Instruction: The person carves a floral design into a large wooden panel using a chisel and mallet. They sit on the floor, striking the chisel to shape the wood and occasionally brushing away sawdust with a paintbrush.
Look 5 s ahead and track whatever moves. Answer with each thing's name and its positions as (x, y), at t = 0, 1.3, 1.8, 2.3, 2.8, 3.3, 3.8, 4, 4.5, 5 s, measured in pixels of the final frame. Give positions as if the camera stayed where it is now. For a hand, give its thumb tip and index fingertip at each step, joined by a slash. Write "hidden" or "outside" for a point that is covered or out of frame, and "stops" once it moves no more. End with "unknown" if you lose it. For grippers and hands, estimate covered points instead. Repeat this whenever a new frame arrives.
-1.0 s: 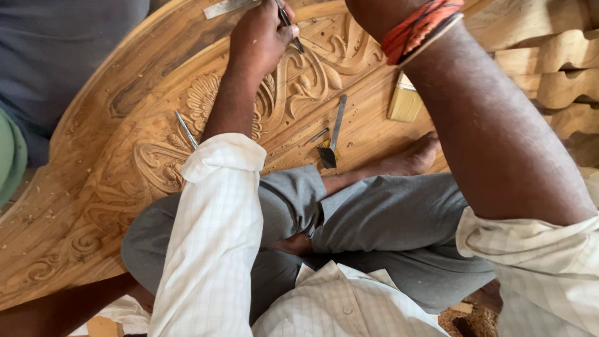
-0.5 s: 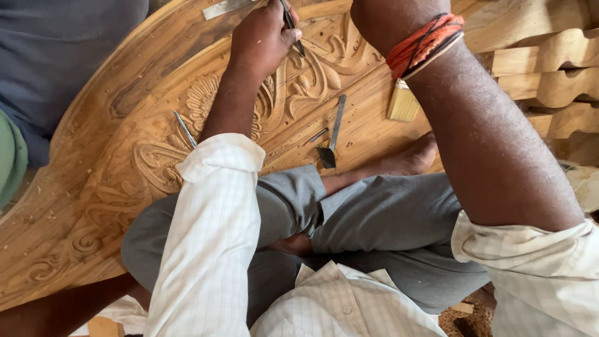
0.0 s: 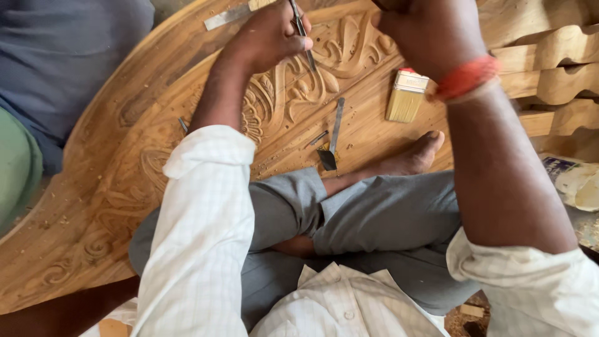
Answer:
thin steel carving chisel: (301, 30) hidden (257, 37) (124, 116) (144, 132) (142, 131) (149, 132) stops
dark wooden bar mallet: (389, 5) hidden (425, 75) (372, 57) stops

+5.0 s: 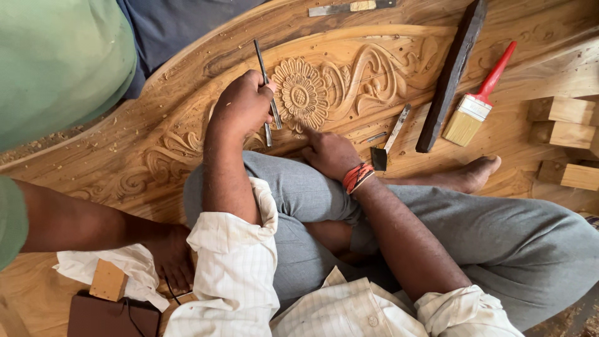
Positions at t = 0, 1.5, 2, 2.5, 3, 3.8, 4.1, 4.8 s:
thin steel carving chisel: (267, 83) (322, 94) (347, 65) (387, 16) (393, 28) (395, 31) (394, 31) (405, 28)
dark wooden bar mallet: (451, 77) (451, 77) (454, 78) (504, 36) (492, 32) (490, 44) stops
left hand: (275, 83)/(268, 92) (329, 106)/(322, 98) (360, 74)/(351, 68) (390, 34)/(387, 20) (396, 37)/(395, 19) (396, 37)/(388, 29) (396, 37)/(389, 28) (398, 41)/(398, 31)
right hand: (306, 151)/(300, 116) (493, 141)/(504, 117) (429, 109)/(478, 77) (496, 58)/(522, 13) (496, 55)/(512, 26) (490, 62)/(508, 39) (492, 60)/(510, 38) (492, 59)/(514, 41)

